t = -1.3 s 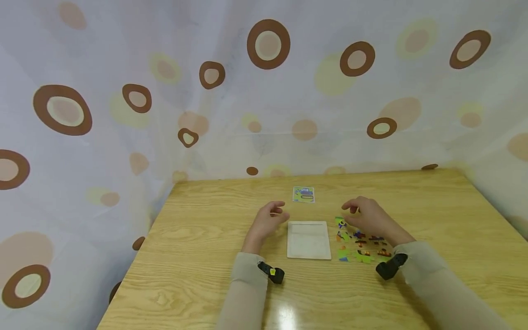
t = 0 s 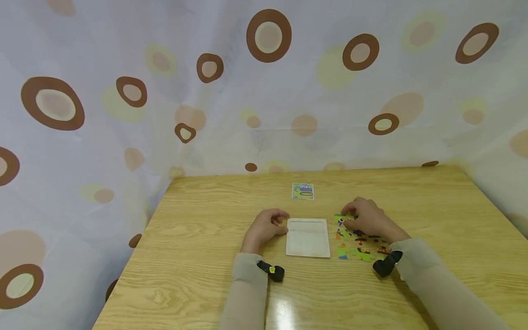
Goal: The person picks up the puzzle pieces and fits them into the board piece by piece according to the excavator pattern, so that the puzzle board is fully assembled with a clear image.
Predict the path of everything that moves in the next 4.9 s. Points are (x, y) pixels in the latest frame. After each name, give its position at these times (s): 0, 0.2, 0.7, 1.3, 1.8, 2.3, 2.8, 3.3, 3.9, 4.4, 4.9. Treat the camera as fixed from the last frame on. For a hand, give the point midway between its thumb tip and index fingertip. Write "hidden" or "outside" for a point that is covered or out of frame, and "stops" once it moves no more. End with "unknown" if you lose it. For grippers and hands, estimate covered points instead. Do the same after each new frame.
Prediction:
green corner puzzle piece with dark ring: (341, 220) (340, 219) (336, 218) (317, 222) (305, 224) (298, 226) stops
right hand: (345, 216) (344, 216) (340, 215) (323, 219) (312, 222) (305, 224) (301, 224) (301, 224) (302, 225) (306, 220) (322, 216)

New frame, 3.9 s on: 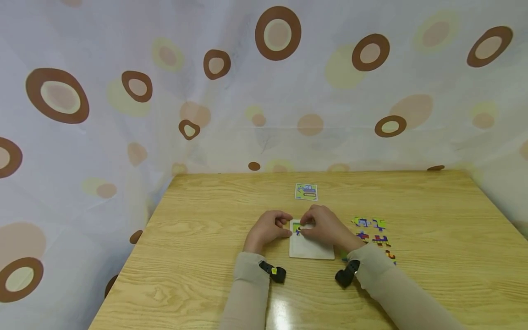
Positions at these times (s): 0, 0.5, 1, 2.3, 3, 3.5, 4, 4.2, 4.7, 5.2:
green and blue cab puzzle piece: (361, 223) (361, 223) hidden (359, 221) (360, 220) (352, 218) (337, 220) (331, 219) (318, 223) (311, 226)
right hand: (305, 226) (309, 221) (326, 218) (362, 217) (363, 217) (353, 214) (338, 219) (333, 218) (319, 222) (314, 225)

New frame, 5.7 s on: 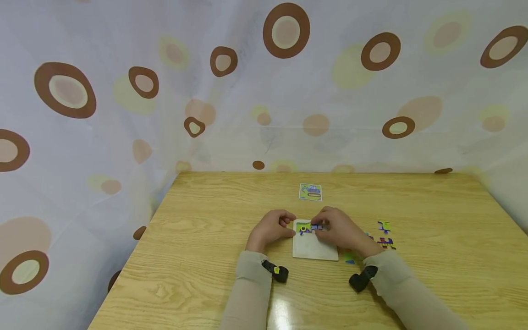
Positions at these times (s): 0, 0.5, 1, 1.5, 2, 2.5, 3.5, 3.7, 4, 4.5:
right hand: (317, 226) (317, 225) (316, 227) (316, 226) (327, 223) (345, 221) (381, 218) (384, 219) (385, 221) (384, 224)

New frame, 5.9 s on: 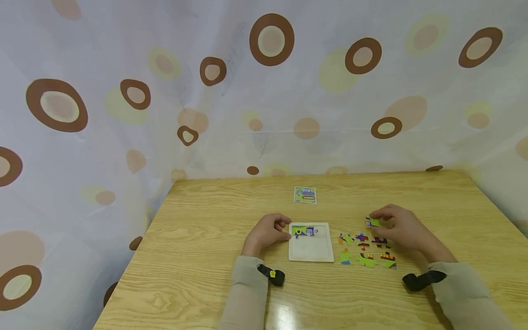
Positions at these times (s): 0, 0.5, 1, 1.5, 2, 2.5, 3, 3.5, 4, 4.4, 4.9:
green corner puzzle piece with purple edge: (373, 223) (363, 220) (346, 222) (328, 228) (321, 231) stops
right hand: (372, 220) (362, 219) (348, 223) (330, 228) (322, 231) (321, 231) (327, 226) (341, 227) (347, 232) stops

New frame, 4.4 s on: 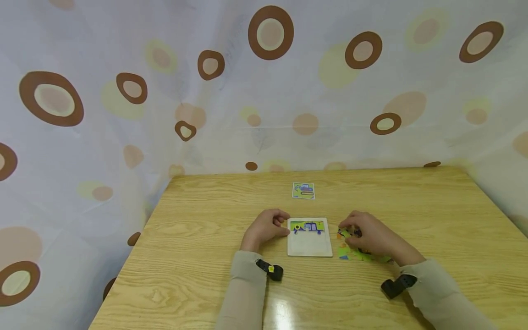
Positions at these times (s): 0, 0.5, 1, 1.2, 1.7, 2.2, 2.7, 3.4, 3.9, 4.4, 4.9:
green and orange puzzle piece: (344, 235) (344, 235) (338, 233) (333, 231) (320, 230) (308, 232) (302, 234) (298, 236) stops
right hand: (344, 230) (343, 230) (338, 230) (332, 228) (321, 228) (310, 230) (304, 232) (300, 234) stops

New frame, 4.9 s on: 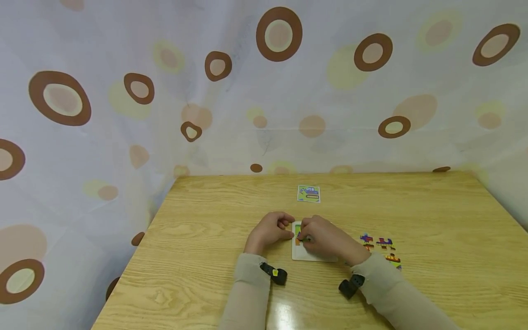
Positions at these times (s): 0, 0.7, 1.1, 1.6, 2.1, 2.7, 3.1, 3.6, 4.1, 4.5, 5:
purple and red puzzle piece: (367, 240) (367, 240) (367, 240) (367, 240) (367, 240) (367, 240) (367, 240) (368, 240) (367, 239) (362, 236) (342, 234)
right hand: (305, 239) (306, 240) (306, 239) (309, 235) (329, 233) (357, 234) (367, 235) (368, 239) (369, 235) (363, 233) (346, 231)

